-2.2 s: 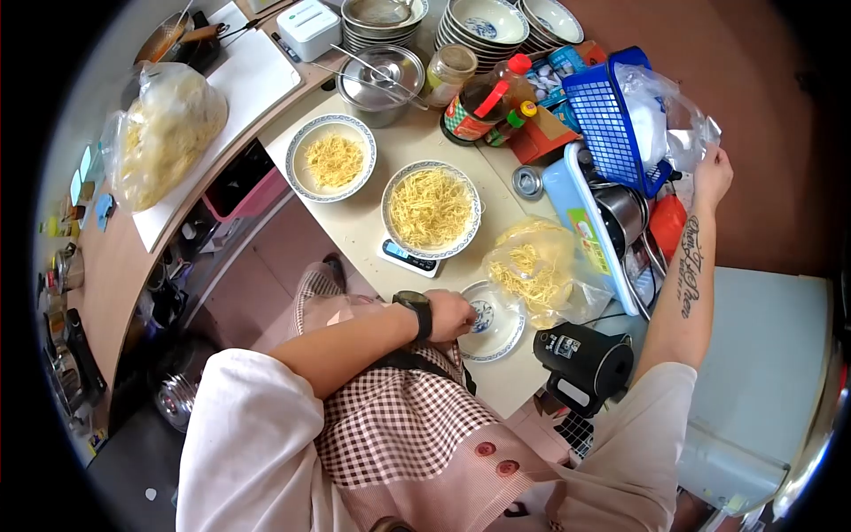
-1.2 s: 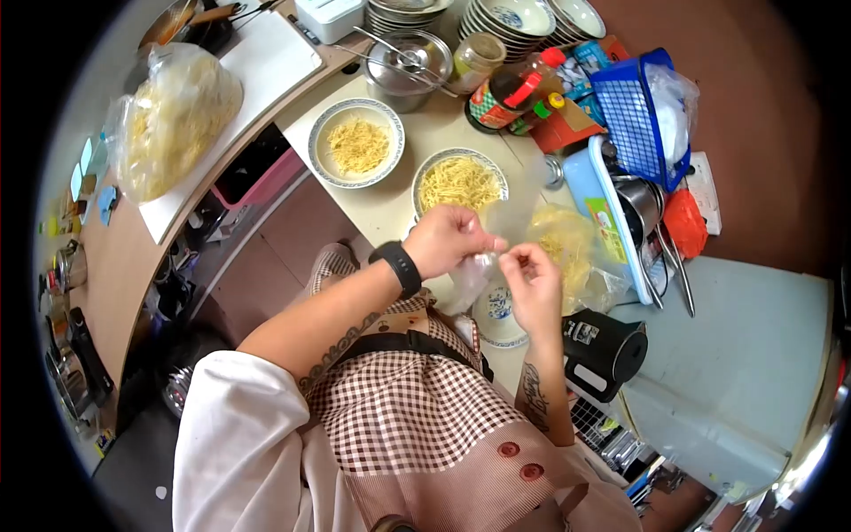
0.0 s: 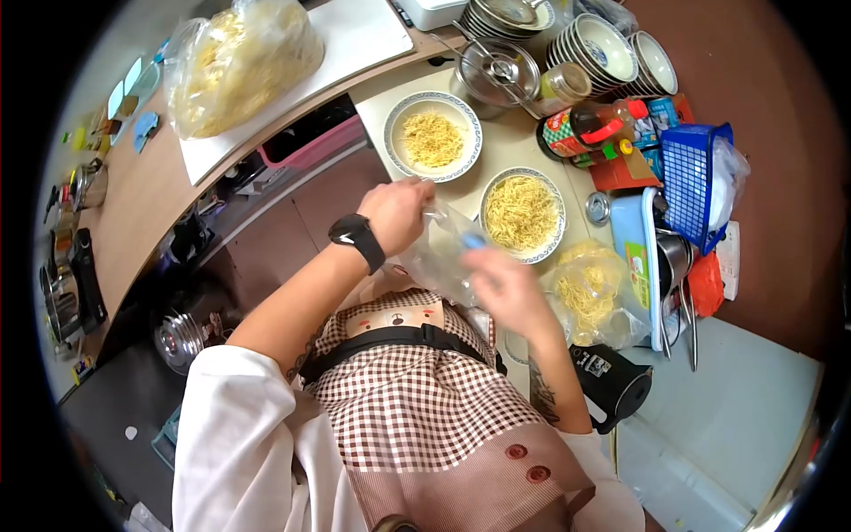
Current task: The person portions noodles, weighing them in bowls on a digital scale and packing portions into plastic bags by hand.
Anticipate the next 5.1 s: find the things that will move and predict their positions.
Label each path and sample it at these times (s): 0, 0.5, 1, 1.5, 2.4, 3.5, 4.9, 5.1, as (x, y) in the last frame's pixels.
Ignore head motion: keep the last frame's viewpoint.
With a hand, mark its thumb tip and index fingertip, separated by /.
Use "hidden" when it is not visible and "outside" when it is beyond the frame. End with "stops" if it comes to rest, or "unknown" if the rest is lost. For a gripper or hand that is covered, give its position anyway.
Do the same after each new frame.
small clear plastic bag: (439, 253) (446, 254) (496, 240) (560, 244) (537, 212) (564, 228) (556, 278) (568, 286)
portion of yellow noodles: (520, 213) (513, 203) (584, 230) (559, 237) (533, 207) (544, 237) (544, 281) (556, 295)
left hand: (416, 207)/(426, 200) (444, 205)/(433, 209) (508, 194)/(497, 193) (545, 294)/(554, 287) (505, 200)/(502, 192) (577, 212)/(579, 197) (591, 257)/(603, 233) (588, 272)/(603, 242)
right hand: (483, 274)/(476, 263) (499, 222)/(515, 191) (579, 247)/(567, 211) (584, 227)/(562, 206) (585, 225)/(583, 230) (611, 201)/(618, 200) (617, 238)/(594, 236) (604, 267)/(598, 256)

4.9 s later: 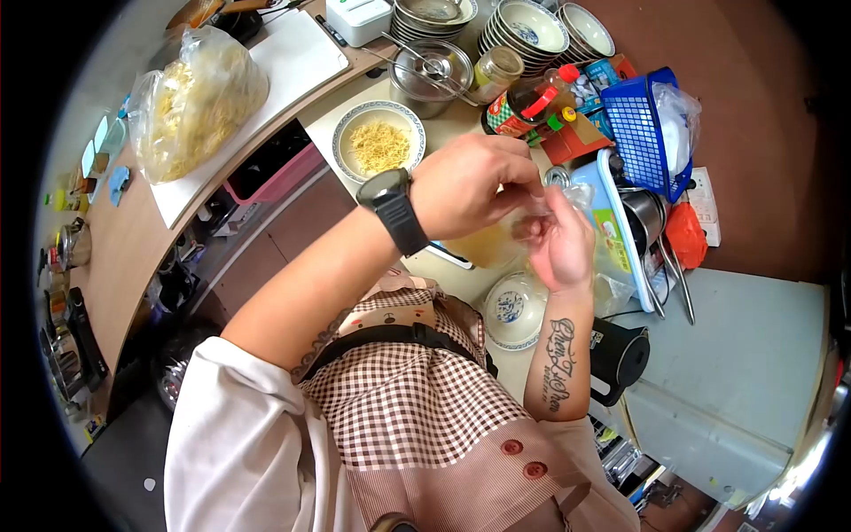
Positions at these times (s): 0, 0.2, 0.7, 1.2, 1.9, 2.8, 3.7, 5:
small clear plastic bag: (499, 239) (510, 244) (487, 245) (399, 250) (183, 61) hidden hidden hidden
portion of yellow noodles: (487, 245) (500, 255) (480, 250) (399, 252) (182, 59) hidden hidden hidden
open clear bag of noodles: (598, 279) (598, 279) (598, 279) (598, 279) (598, 279) (598, 279) (601, 261) (597, 261)
clump of yellow noodles: hidden hidden hidden hidden hidden hidden (563, 269) (600, 296)
left hand: (525, 208)/(532, 183) (526, 225)/(538, 195) (536, 184)/(538, 196) (421, 187)/(417, 188) (175, 73)/(179, 67) (172, 114)/(171, 107) (565, 263)/(564, 261) (565, 254)/(565, 250)
right hand: (555, 189)/(531, 192) (541, 215)/(532, 207) (534, 200)/(544, 199) (416, 316)/(431, 322) (406, 215)/(401, 235) (347, 242)/(358, 242) (564, 272)/(581, 261) (614, 294)/(624, 280)

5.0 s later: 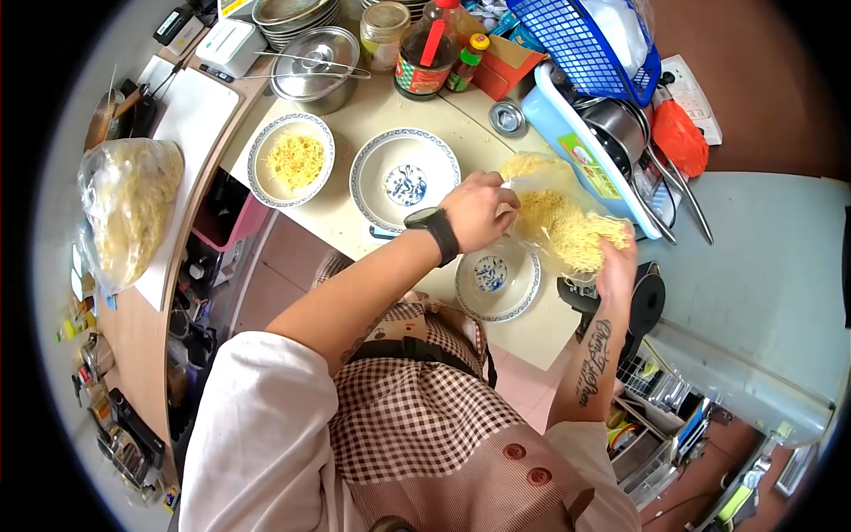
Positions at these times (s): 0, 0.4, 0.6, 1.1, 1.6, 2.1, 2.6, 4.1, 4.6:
open clear bag of noodles: (552, 213) (531, 218) (531, 218) (531, 218) (537, 207) (548, 201) (564, 218) (558, 214) (545, 211)
clump of yellow noodles: (588, 239) (627, 209) (445, 169) (407, 182) stops
bunch of long yellow noodles: hidden hidden hidden hidden hidden hidden (575, 221) (736, 263) (739, 338)
left hand: (512, 213)/(511, 207) (469, 272)/(462, 268) (456, 300)/(451, 295) (454, 308)/(454, 303) (487, 319)/(482, 314) (575, 226)/(583, 210) (545, 220)/(543, 192) (522, 196)/(520, 185) (484, 294)/(499, 286)
right hand: (600, 238)/(610, 216) (637, 211)/(640, 179) (434, 163)/(447, 135) (578, 229)/(575, 225) (550, 193)/(566, 180) (581, 195)/(579, 198) (593, 221)/(591, 211) (838, 334)/(846, 304) (787, 362)/(801, 342)

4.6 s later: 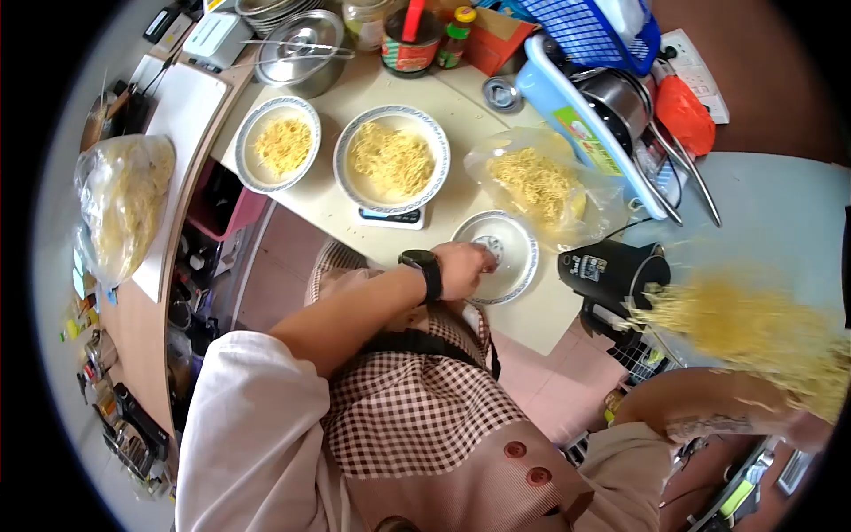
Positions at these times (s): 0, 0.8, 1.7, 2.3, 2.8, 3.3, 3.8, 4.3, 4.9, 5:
bunch of long yellow noodles: (751, 330) (472, 255) (540, 276) (580, 298) (624, 344) (510, 261) (471, 255) stops
left hand: (474, 275)/(490, 268) (443, 263)/(448, 253) (500, 272)/(488, 254) (498, 290)/(504, 258) (473, 271)/(469, 270) (493, 277)/(475, 277) (425, 144)/(415, 146) (332, 143)/(335, 139) (424, 280)/(431, 272) (431, 294)/(436, 288)
right hand: (803, 362)/(818, 338) (480, 261)/(484, 241) (590, 274)/(587, 267) (642, 322)/(647, 296) (700, 399)/(704, 360) (522, 265)/(526, 253) (472, 269)/(481, 247) (477, 265)/(483, 245) (488, 261)/(496, 246) (480, 262)/(487, 243)

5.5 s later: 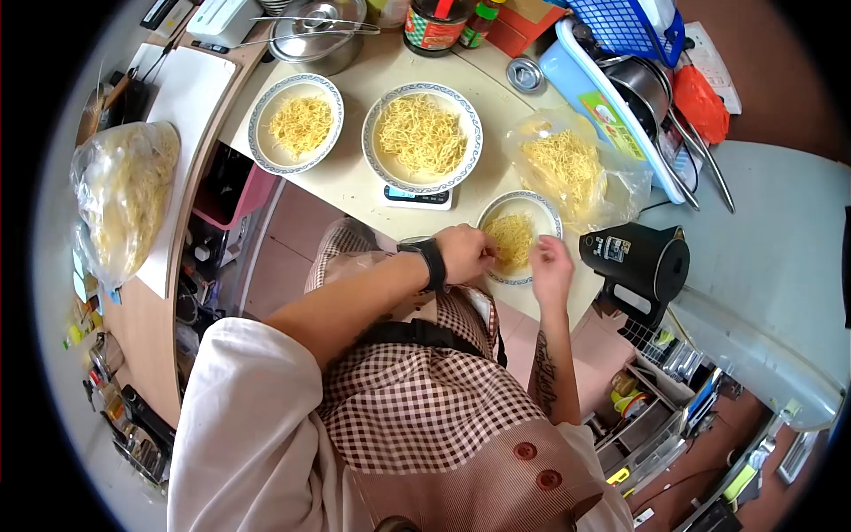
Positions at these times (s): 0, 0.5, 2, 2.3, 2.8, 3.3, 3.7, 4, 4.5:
bunch of long yellow noodles: (511, 239) (545, 249) (723, 373) (717, 313) (666, 308) (624, 310) (584, 311) (560, 312) (427, 127)
left hand: (488, 262)/(491, 256) (525, 266)/(536, 218) (514, 249)/(532, 235) (510, 254)/(515, 247) (447, 149)/(462, 129) (359, 106)/(365, 99) (333, 126)/(341, 117) (340, 133)/(348, 126) (411, 137)/(412, 81)
right hand: (530, 249)/(538, 237) (558, 250)/(559, 238) (791, 410)/(794, 398) (817, 345)/(823, 330) (794, 281)/(805, 289) (749, 288)/(758, 276) (718, 284)/(725, 275) (692, 272)/(698, 266) (443, 118)/(438, 78)

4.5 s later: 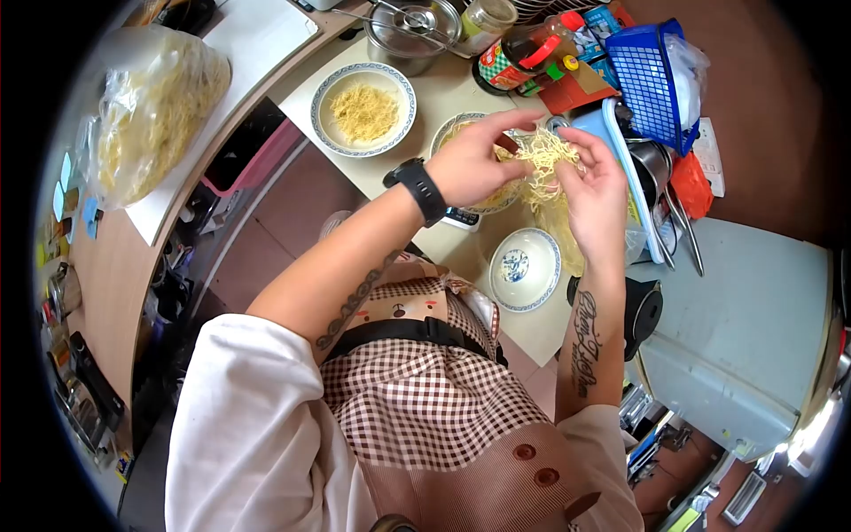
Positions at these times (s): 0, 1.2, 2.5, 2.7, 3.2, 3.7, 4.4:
bunch of long yellow noodles: (545, 162) (792, 268) (639, 327) (587, 294) (522, 269) stops
small clear plastic bag: hidden hidden hidden hidden hidden (685, 100) (724, 121)
left hand: (533, 166)/(542, 123) (458, 155)/(477, 139) (487, 133)/(492, 131) (498, 147)/(505, 142) (538, 202)/(543, 199) (561, 253)/(564, 250) (588, 242)/(592, 239)
right hand: (560, 161)/(563, 130) (821, 311)/(839, 289) (675, 329)/(682, 325) (611, 291)/(612, 284) (622, 251)/(619, 243) (691, 106)/(689, 108) (750, 131)/(747, 129)

